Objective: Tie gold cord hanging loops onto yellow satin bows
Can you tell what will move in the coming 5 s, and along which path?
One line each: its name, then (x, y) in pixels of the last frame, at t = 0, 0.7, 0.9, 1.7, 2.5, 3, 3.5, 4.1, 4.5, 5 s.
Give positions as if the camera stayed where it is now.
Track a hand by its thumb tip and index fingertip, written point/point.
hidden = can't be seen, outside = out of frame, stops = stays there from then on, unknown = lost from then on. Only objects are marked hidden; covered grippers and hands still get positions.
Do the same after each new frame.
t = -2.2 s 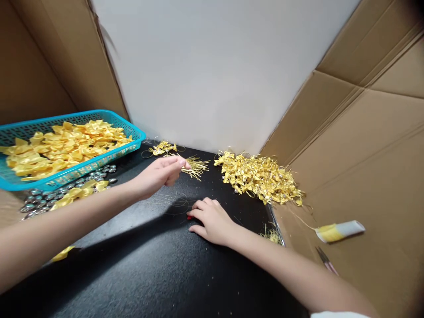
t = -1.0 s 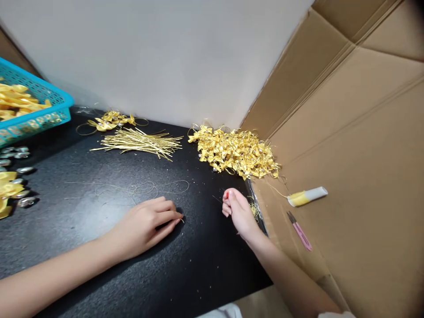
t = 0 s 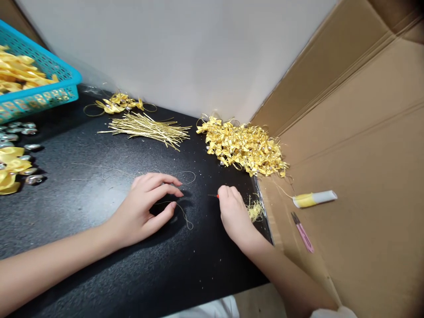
red-handled needle threader: (218, 195) (205, 189) (201, 191) (204, 206) (203, 206) (187, 207) (194, 201) hidden hidden hidden
long thin gold thread: (178, 205) (182, 212) (181, 212) (185, 213) (186, 213) (186, 214) (184, 210) (174, 179) (190, 179) (187, 179)
sewing needle: hidden hidden hidden (185, 204) (186, 204) hidden hidden (212, 191) (201, 196) (190, 203)
left hand: (175, 201)/(180, 199) (185, 199)/(185, 197) (184, 198)/(182, 202) (187, 212)/(186, 211) (188, 213)/(186, 213) (187, 214)/(186, 213) (177, 209)/(187, 205) (191, 228)/(186, 231) (190, 185)/(182, 195) (188, 190)/(185, 185)
right hand: (226, 198)/(217, 204) (186, 196)/(201, 196) (182, 195)/(198, 197) (190, 200)/(194, 216) (188, 202)/(193, 216) (189, 204)/(192, 215) (198, 195)/(199, 205) (224, 180)/(220, 193) (212, 185)/(210, 197) (200, 192)/(199, 203)

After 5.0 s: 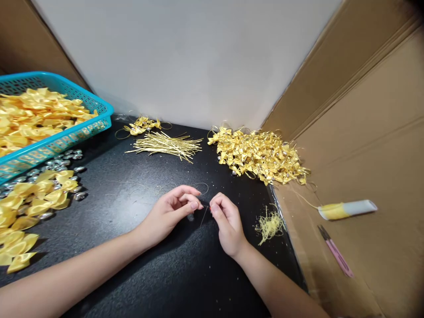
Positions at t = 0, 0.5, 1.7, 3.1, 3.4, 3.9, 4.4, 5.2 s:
sewing needle: (204, 216) (204, 215) (204, 221) (202, 222) (201, 224) (202, 225) (202, 225) (202, 221)
left hand: (201, 203)/(198, 197) (199, 204)/(198, 199) (200, 213)/(198, 201) (199, 213)/(198, 202) (198, 213)/(197, 203) (198, 214)/(197, 205) (198, 214)/(198, 206) (200, 213)/(203, 212)

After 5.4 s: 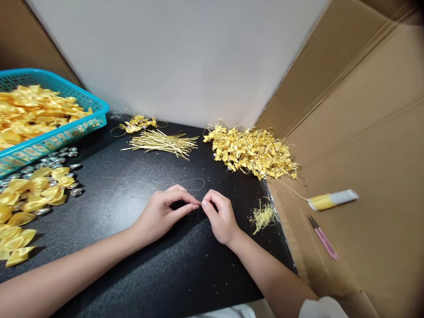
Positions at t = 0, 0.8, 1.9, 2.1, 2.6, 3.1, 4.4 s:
long thin gold thread: (197, 190) (198, 191) (191, 189) (192, 189) (192, 190) (192, 191) (171, 191)
sewing needle: (198, 212) hidden hidden hidden hidden hidden (162, 173)
left hand: (196, 205)/(198, 207) (192, 207)/(195, 208) (198, 203)/(196, 200) (194, 197)/(195, 198) (189, 195)/(191, 199) (187, 195)/(189, 197) (155, 168)/(158, 169)
right hand: (203, 201)/(206, 213) (203, 197)/(204, 206) (205, 195)/(204, 202) (203, 196)/(201, 204) (197, 199)/(194, 207) (194, 202)/(197, 215) (223, 206)/(230, 224)

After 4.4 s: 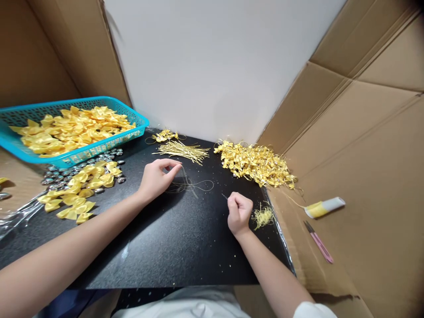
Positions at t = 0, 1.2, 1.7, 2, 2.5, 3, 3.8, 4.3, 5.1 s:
red-handled needle threader: (227, 198) (282, 213) stops
long thin gold thread: (189, 185) (197, 181) (197, 184) (196, 187) (204, 156) (186, 167) (188, 150) (193, 162) (195, 150)
sewing needle: (184, 170) hidden (188, 168) (181, 152) (173, 108) hidden hidden hidden (192, 128)
left hand: (180, 166)/(181, 168) (194, 176)/(194, 179) (188, 169)/(187, 173) (182, 153)/(183, 157) (173, 107)/(175, 114) (166, 82)/(167, 90) (194, 122)/(192, 129) (187, 122)/(187, 129) (194, 129)/(193, 133)
right hand: (230, 197)/(235, 213) (192, 190)/(195, 181) (199, 194)/(199, 202) (205, 215)/(207, 224) (225, 194)/(227, 202) (226, 223)/(228, 230) (184, 131)/(180, 136) (196, 163)/(196, 167) (199, 139)/(200, 156)

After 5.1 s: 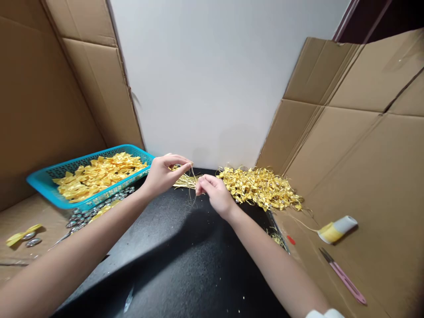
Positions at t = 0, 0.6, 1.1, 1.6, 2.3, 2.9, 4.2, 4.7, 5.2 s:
long thin gold thread: (194, 184) (209, 177) (184, 194) (189, 198) (193, 189) (204, 193) (179, 205) (177, 202) (187, 200)
sewing needle: (191, 165) hidden hidden hidden (182, 151) (174, 146) (139, 104) (132, 103) (125, 101)
left hand: (193, 166)/(192, 169) (188, 161)/(187, 165) (192, 158)/(191, 162) (198, 164)/(197, 167) (183, 154)/(184, 153) (177, 148)/(176, 148) (141, 109)/(143, 108) unknown
right hand: (197, 175)/(198, 189) (227, 190)/(232, 198) (229, 227)/(228, 225) (184, 175)/(183, 176) (194, 202)/(195, 205) (215, 214)/(215, 218) (250, 234)/(252, 237) (218, 242)/(221, 244) (240, 253)/(244, 255)

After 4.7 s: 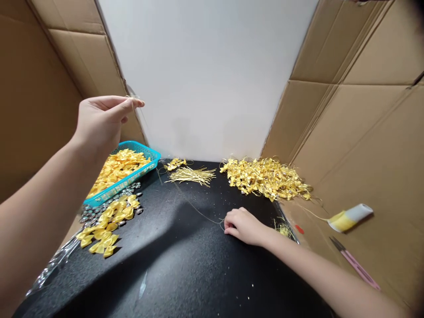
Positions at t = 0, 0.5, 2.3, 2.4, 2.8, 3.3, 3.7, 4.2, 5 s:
long thin gold thread: (182, 196) (191, 193) (180, 206) (180, 208) (180, 216) (191, 218) (188, 213) (187, 207) (202, 197)
sewing needle: (126, 94) (119, 93) hidden hidden (179, 148) (182, 151) (180, 152) (174, 147) (150, 133)
right hand: (225, 234)/(228, 235) (248, 243)/(252, 245) (176, 251)/(184, 263) (179, 267)/(187, 277) outside (201, 189)/(196, 179) (182, 198)/(177, 190) (190, 200)/(193, 199) (241, 245)/(240, 245)

